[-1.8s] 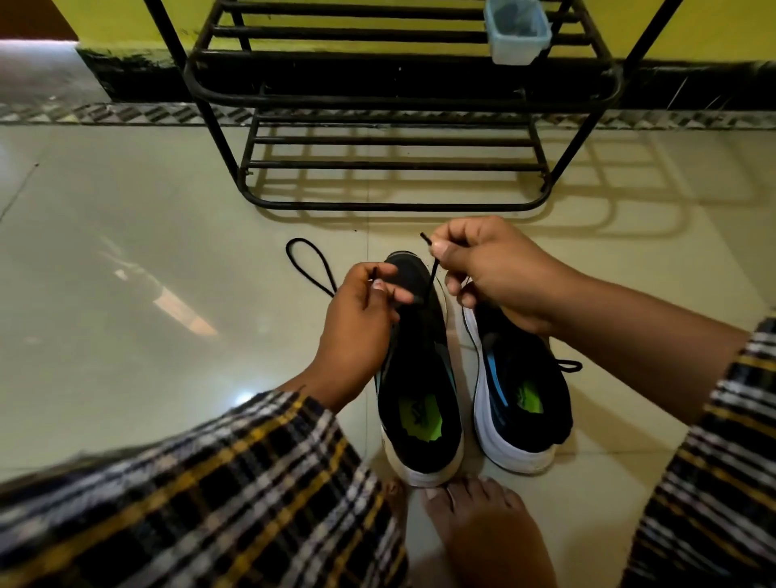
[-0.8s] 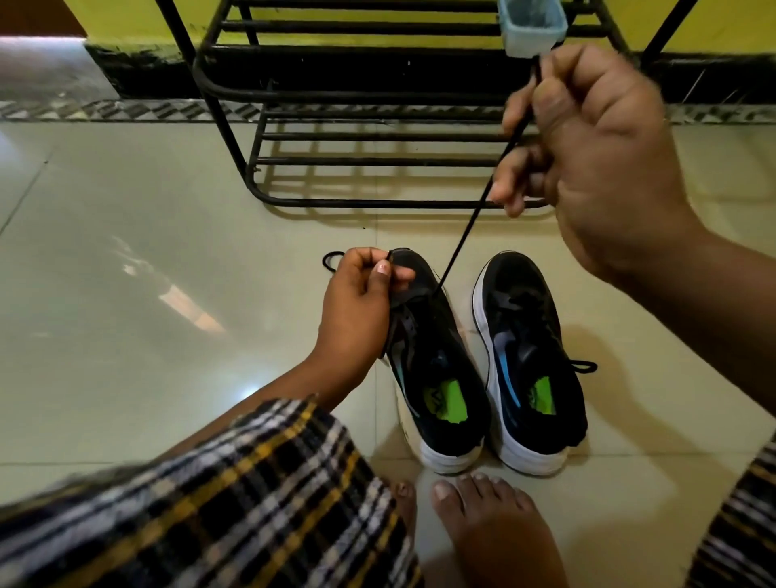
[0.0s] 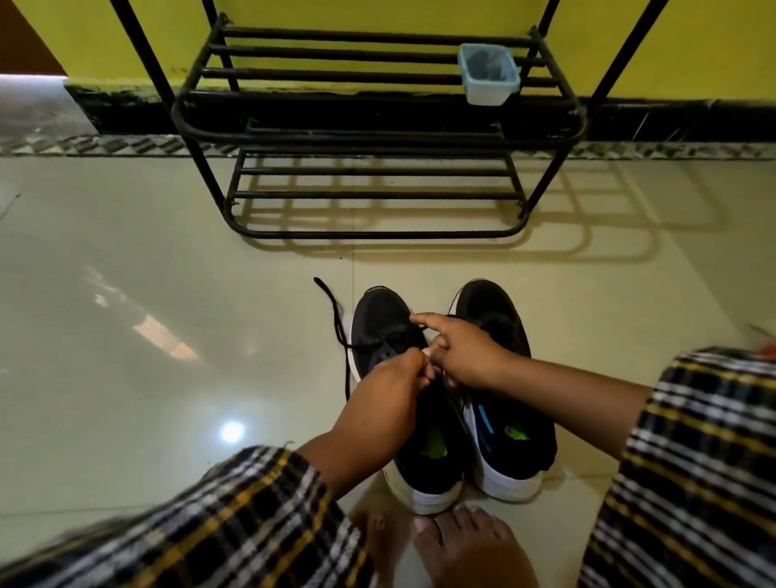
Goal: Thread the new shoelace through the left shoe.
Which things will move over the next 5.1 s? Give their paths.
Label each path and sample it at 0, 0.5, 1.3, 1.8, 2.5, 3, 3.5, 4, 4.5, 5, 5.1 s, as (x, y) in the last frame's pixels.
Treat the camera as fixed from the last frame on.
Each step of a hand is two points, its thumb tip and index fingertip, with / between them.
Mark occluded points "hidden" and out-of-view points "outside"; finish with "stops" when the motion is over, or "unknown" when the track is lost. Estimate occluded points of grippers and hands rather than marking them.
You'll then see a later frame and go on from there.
black sneaker with white sole: (418, 406) (406, 407) (404, 407) (397, 405) (406, 417) stops
black shoelace: (376, 342) (381, 344) (394, 337) (389, 340) (382, 349) (386, 350) (428, 338) (400, 340) (450, 244) outside outside
left hand: (425, 368)/(427, 373) (416, 394)/(425, 390) (407, 400)/(410, 391) (374, 384)/(388, 368) (361, 325)/(363, 336) (363, 317)/(371, 340) (407, 308)/(415, 326) (388, 287)/(392, 291) outside unknown
right hand: (423, 348)/(406, 315) (430, 321)/(429, 333) (461, 287)/(455, 296) (431, 373)/(415, 327) (413, 400)/(388, 380) (418, 386)/(404, 387) (433, 317)/(430, 331) (475, 255)/(466, 258) outside unknown

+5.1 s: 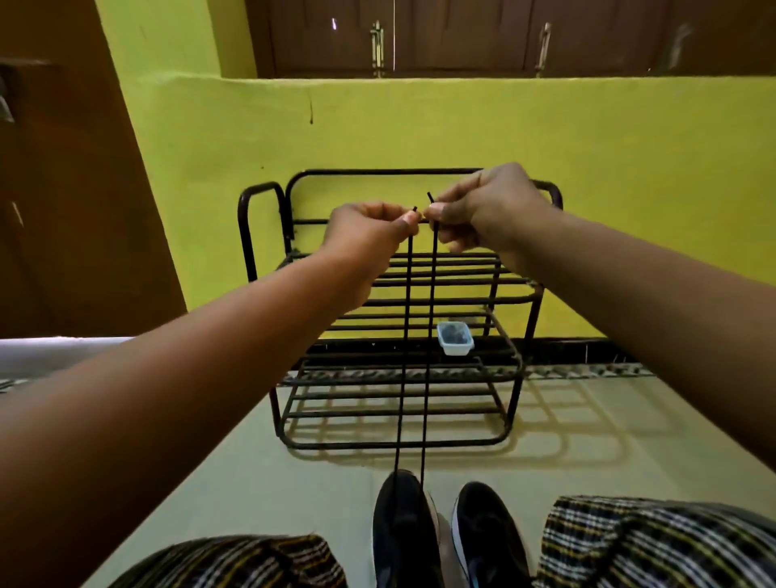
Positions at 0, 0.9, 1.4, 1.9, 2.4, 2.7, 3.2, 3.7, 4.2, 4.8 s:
black sneaker with white sole: (406, 537) (406, 537) (406, 537) (406, 537) (406, 537) (406, 537) (417, 571) (422, 582) (418, 577) (419, 575)
black shoelace: (428, 352) (434, 361) (441, 361) (437, 370) (425, 439) (396, 485) (386, 493) (388, 496) stops
left hand: (413, 215)/(417, 213) (435, 244)/(411, 240) (442, 238)/(409, 243) (435, 251)/(405, 256) (380, 312)/(382, 316) (350, 414)/(351, 417) (414, 534)/(398, 540) (430, 560)/(414, 562) (394, 555)/(413, 553) (405, 553)/(426, 544)
right hand: (435, 209)/(434, 206) (436, 240)/(441, 236) (442, 243)/(441, 241) (432, 254)/(429, 251) (440, 331)/(440, 338) (467, 421)/(467, 426) (426, 558)/(426, 556) (428, 535)/(427, 535) (420, 531)/(415, 527) (434, 533)/(427, 535)

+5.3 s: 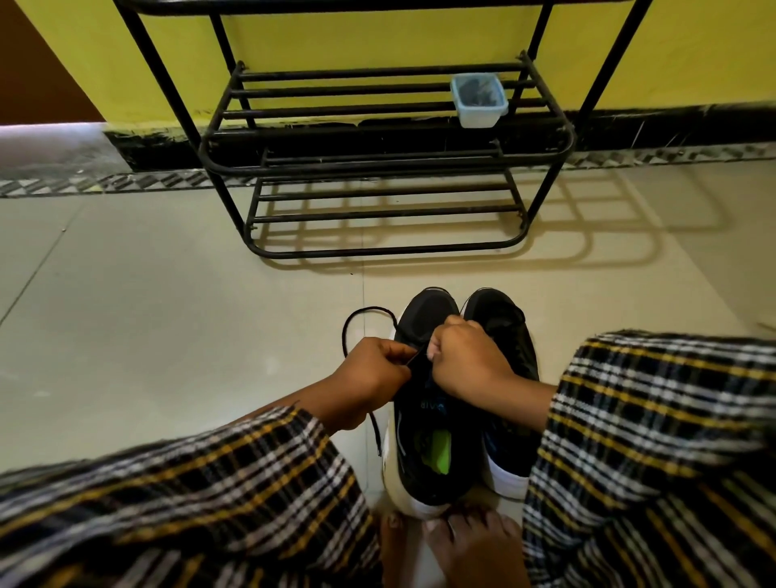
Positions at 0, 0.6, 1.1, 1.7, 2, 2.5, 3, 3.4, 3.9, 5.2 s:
black sneaker with white sole: (427, 405) (429, 403) (425, 401) (416, 400) (414, 397) (416, 400) (415, 403) (414, 404) (410, 403) (419, 401)
black shoelace: (390, 315) (389, 315) (386, 315) (370, 312) (376, 316) (377, 330) (386, 321) (364, 329) (343, 329) hidden
left hand: (407, 374)/(434, 364) (403, 379)/(423, 358) (411, 370)/(419, 356) (404, 337)/(402, 346) (352, 228)/(372, 242) (392, 366)/(391, 348) (379, 318)/(396, 319) (320, 268)/(322, 261) (230, 247)/(223, 250) unknown
right hand: (437, 347)/(429, 353) (437, 352)/(426, 358) (431, 350)/(429, 360) (426, 378)/(413, 342) (436, 419)/(419, 365) (446, 432)/(423, 416) (428, 418)/(415, 405) (424, 408)/(407, 395) (421, 395)/(417, 399) (453, 425)/(442, 411)

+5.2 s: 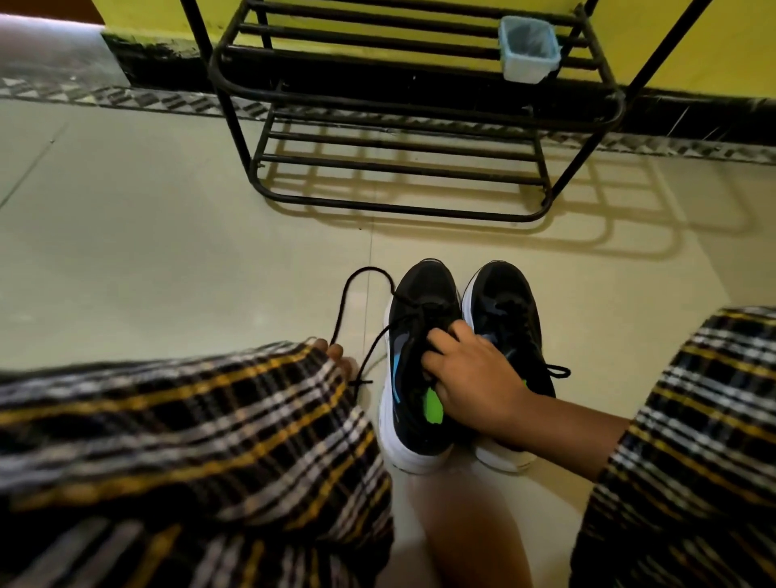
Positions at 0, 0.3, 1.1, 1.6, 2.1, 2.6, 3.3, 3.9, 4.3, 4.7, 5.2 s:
black sneaker with white sole: (422, 365) (421, 365) (422, 365) (412, 361) (404, 358) (405, 358) (408, 359) stops
black shoelace: hidden (386, 282) (399, 306) (402, 325) (351, 355) (353, 373) (397, 320) (408, 316) (412, 318) (412, 317) (415, 325)
right hand: (451, 393)/(442, 378) (425, 338)/(447, 324) (430, 360)/(459, 368) (413, 372)/(442, 377) (419, 387)/(443, 386) (411, 380)/(435, 377) (404, 385)/(442, 387) (397, 381)/(434, 389) (403, 381)/(442, 391) (398, 380)/(434, 388) (417, 332)/(427, 341)

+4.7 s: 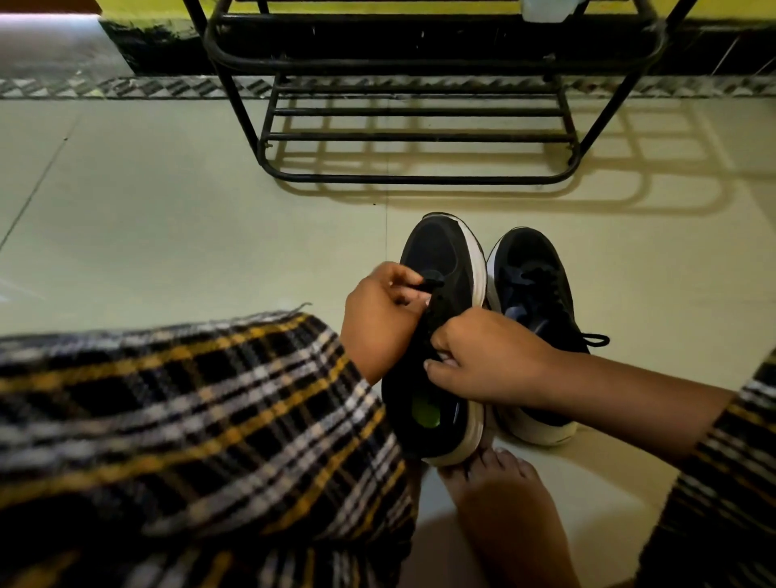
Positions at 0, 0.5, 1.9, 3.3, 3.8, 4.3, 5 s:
black shoelace: (433, 291) (436, 299) (460, 253) (445, 295) (443, 294) (461, 298) (454, 292)
left hand: (424, 299)/(424, 289) (420, 307)/(415, 292) (438, 363)/(401, 289) (406, 324)/(407, 330) (370, 364)/(360, 364) (395, 317)/(372, 321) (395, 326)/(429, 327)
right hand: (421, 357)/(460, 364) (439, 306)/(450, 315) (509, 167)/(515, 170) (462, 302)/(461, 310) (497, 287)/(493, 294) (511, 252)/(513, 257) (475, 289)/(467, 290)

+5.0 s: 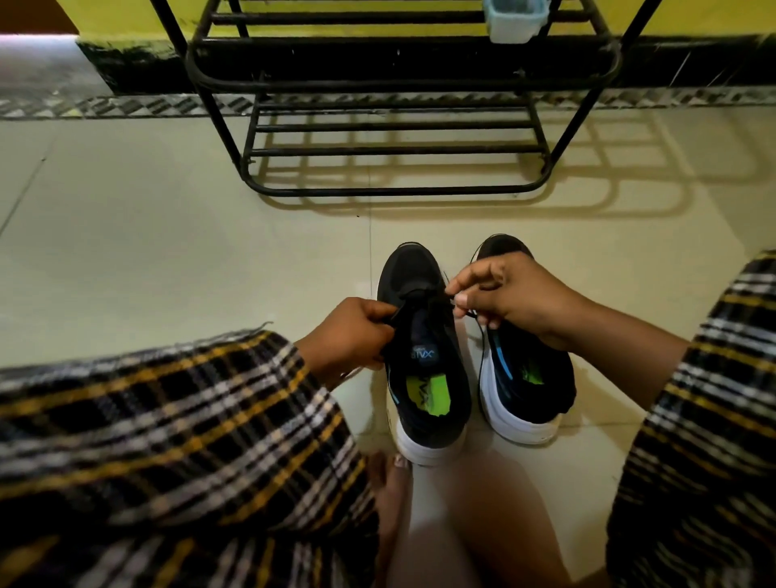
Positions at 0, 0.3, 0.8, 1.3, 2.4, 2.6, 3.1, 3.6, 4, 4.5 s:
black sneaker with white sole: (423, 353) (433, 346) (435, 353) (437, 356) (430, 378) (427, 372) (425, 352) (427, 348) (435, 337) (439, 337)
black shoelace: (436, 299) (429, 300) (422, 307) (420, 309) (410, 320) (422, 320) (374, 333) (382, 303) (374, 331) (388, 347)
left hand: (381, 335)/(414, 334) (387, 335)/(414, 328) (398, 332)/(426, 324) (401, 335)/(428, 323) (399, 326)/(403, 334) (392, 315)/(397, 327) (339, 259)/(346, 262) (362, 248)/(380, 273) (369, 299)/(357, 316) (363, 409)/(358, 310)
right hand: (457, 296)/(448, 297) (440, 303)/(444, 309) (425, 303)/(430, 312) (424, 307)/(434, 318) (412, 346)/(409, 326) (409, 412)/(421, 400) (417, 416)/(427, 405) (416, 403)/(422, 398) (416, 386)/(424, 382) (421, 387)/(430, 380)

